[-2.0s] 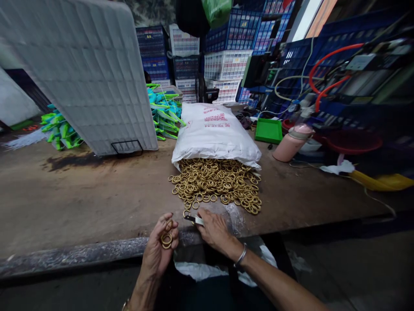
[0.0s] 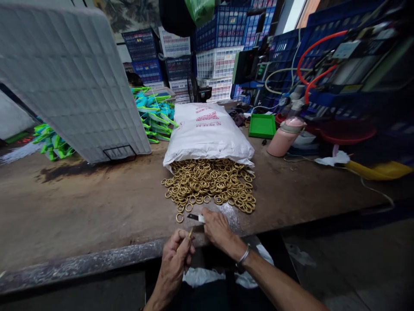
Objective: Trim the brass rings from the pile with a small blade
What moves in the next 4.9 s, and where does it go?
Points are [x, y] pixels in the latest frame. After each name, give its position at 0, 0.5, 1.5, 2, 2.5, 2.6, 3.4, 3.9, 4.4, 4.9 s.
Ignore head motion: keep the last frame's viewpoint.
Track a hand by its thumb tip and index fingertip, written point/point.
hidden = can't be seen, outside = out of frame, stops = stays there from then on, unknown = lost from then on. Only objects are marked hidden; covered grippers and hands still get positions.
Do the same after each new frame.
small knife with white handle: [197, 218] [189, 206] [201, 216] [199, 218] [204, 220] [197, 227] [182, 215] [188, 212] [196, 212] [199, 212]
bunch of brass rings: hidden [170, 252] [178, 236] hidden hidden hidden [167, 255] [166, 247] hidden hidden
brass ring: [189, 207] [189, 212] [190, 222] [192, 225] [193, 226] [190, 229] hidden hidden hidden hidden
brass ring: [180, 218] [180, 218] [180, 218] [180, 218] [180, 218] [180, 218] [180, 218] [188, 218] [188, 225] [189, 219]
left hand: [190, 234]/[190, 243] [172, 234]/[175, 230] [190, 225]/[190, 228] [194, 227]/[195, 234] [189, 226]/[191, 233] [189, 226]/[190, 232] [168, 233]/[172, 239] [168, 229]/[170, 230] [188, 223]/[189, 221] [190, 221]/[191, 227]
right hand: [209, 223]/[203, 219] [193, 210]/[193, 203] [194, 218]/[195, 223] [193, 219]/[196, 228] [198, 221]/[197, 228] [201, 232]/[196, 233] [189, 221]/[187, 215] [193, 217]/[191, 214] [189, 226]/[193, 226] [192, 216]/[194, 223]

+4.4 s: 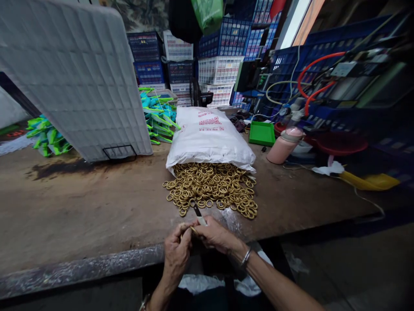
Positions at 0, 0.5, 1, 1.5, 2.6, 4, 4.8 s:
small knife with white handle: [200, 217] [202, 216] [203, 220] [197, 222] [206, 204] hidden [204, 207]
bunch of brass rings: hidden hidden hidden hidden [181, 240] [184, 221] [185, 223]
left hand: [193, 228]/[193, 225] [195, 225]/[195, 232] [190, 223]/[191, 231] [194, 228]/[194, 238] [185, 221]/[184, 227] [196, 212]/[196, 215] [195, 216]/[197, 215]
right hand: [193, 231]/[197, 231] [196, 220]/[198, 228] [202, 223]/[200, 228] [207, 228]/[201, 223] [202, 203]/[202, 209] unknown

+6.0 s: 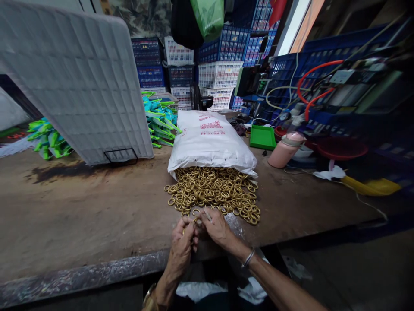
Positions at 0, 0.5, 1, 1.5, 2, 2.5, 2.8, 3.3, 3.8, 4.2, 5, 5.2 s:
small knife with white handle: [207, 214] [201, 219] [203, 215] [203, 219] [201, 217] [199, 224] [196, 226] [197, 211] [199, 207] [202, 211] [203, 213] [201, 216]
bunch of brass rings: [184, 233] [184, 235] [186, 242] [186, 245] [185, 241] [183, 237] [182, 235] [176, 245] [175, 243] [183, 241] hidden hidden
brass ring: [196, 221] [194, 225] [191, 220] [192, 225] [194, 223] [193, 226] [191, 229] hidden hidden hidden hidden hidden
brass ring: hidden hidden hidden hidden hidden [196, 213] [196, 213] [196, 214] [196, 215] [197, 216] [195, 222] [194, 223]
left hand: [194, 221]/[193, 226] [195, 225]/[192, 232] [189, 221]/[190, 226] [189, 223]/[189, 225] [193, 223]/[194, 229] [193, 223]/[191, 228] [194, 225]/[192, 232] [176, 227]/[179, 232] [176, 226]/[180, 226] [186, 221]/[186, 226] [195, 222]/[196, 230] [194, 224]/[194, 229]
right hand: [201, 215]/[200, 222] [210, 227]/[202, 220] [193, 220]/[194, 230] [195, 218]/[196, 224] [193, 216]/[197, 224] [206, 230]/[200, 229] [206, 232]/[199, 224] [201, 216]/[201, 211] [199, 212]/[199, 208] [202, 214]/[200, 214] [196, 217]/[199, 226] [195, 218]/[196, 224]

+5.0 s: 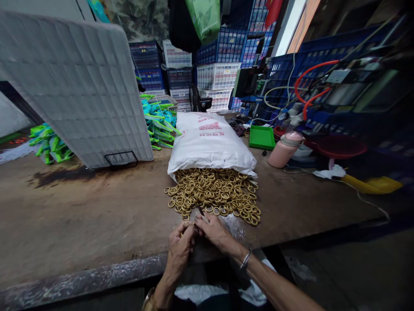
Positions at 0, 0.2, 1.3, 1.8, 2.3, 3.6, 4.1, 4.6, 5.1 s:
small knife with white handle: [203, 215] [201, 218] [207, 219] [201, 212] [205, 210] [224, 232] [213, 241] [212, 241] [210, 223]
brass ring: [195, 225] [193, 225] [199, 246] hidden hidden hidden hidden hidden hidden
brass ring: hidden hidden hidden hidden [203, 218] [213, 241] [211, 241] [209, 244] [207, 244]
left hand: [195, 224]/[196, 232] [194, 226]/[194, 232] [201, 244]/[199, 252] [214, 264]/[215, 270] [224, 275]/[222, 277] [213, 243]/[214, 249] [211, 241]/[209, 244] [209, 241]/[208, 246] [207, 245]/[208, 250]
right hand: [196, 219]/[199, 228] [195, 220]/[196, 226] [216, 228]/[209, 222] [205, 216]/[204, 211] [208, 215]/[207, 213] [217, 231]/[218, 240] [225, 251]/[214, 245] [224, 252]/[214, 245] [219, 230]/[213, 221]

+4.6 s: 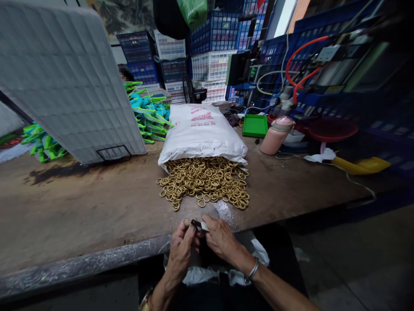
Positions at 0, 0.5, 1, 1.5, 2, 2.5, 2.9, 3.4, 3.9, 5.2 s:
small knife with white handle: [201, 225] [199, 209] [200, 208] [207, 212] [203, 213] [206, 216] [198, 225] [213, 200] [202, 207] [197, 212]
brass ring: [195, 226] [192, 226] [183, 238] hidden hidden hidden hidden hidden hidden hidden
brass ring: [202, 203] [202, 203] [199, 212] [195, 224] [195, 224] [195, 222] [193, 227] hidden hidden hidden
brass ring: hidden hidden hidden hidden hidden hidden hidden hidden [205, 214] [189, 224]
left hand: [195, 224]/[195, 229] [192, 226]/[194, 232] [185, 220]/[187, 225] [193, 219]/[191, 224] [193, 221]/[194, 226] [192, 221]/[194, 230] [192, 223]/[192, 228] [189, 225]/[192, 228] [182, 223]/[184, 227] [187, 223]/[189, 229]
right hand: [211, 234]/[203, 228] [208, 215]/[203, 207] [207, 211]/[202, 208] [199, 220]/[202, 226] [195, 216]/[197, 224] [201, 216]/[200, 223] [207, 232]/[198, 225] [217, 205]/[215, 199] [207, 211]/[204, 210] [191, 215]/[193, 223]

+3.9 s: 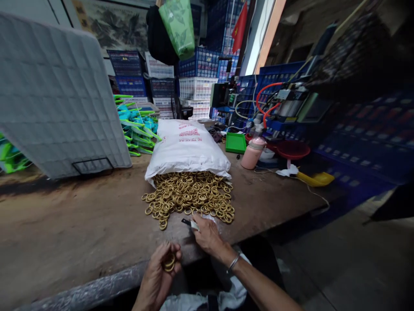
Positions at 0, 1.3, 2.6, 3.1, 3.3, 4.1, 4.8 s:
small knife with white handle: [191, 224] [186, 229] [195, 217] [196, 222] [193, 229] [181, 248] [193, 235]
brass ring: [193, 231] [178, 243] [174, 253] hidden hidden hidden hidden
brass ring: hidden hidden hidden [187, 230] [181, 246] [174, 249] [183, 248]
left hand: [171, 243]/[173, 248] [176, 242]/[178, 249] [173, 248]/[176, 251] [176, 248]/[174, 246] [176, 244]/[176, 244] [175, 248]/[175, 250] [181, 244]/[180, 255]
right hand: [196, 228]/[193, 226] [180, 233]/[182, 242] [202, 222]/[200, 215] [193, 226]/[193, 232] [186, 240]/[188, 246] [183, 253]/[179, 252] [184, 239]/[187, 249]

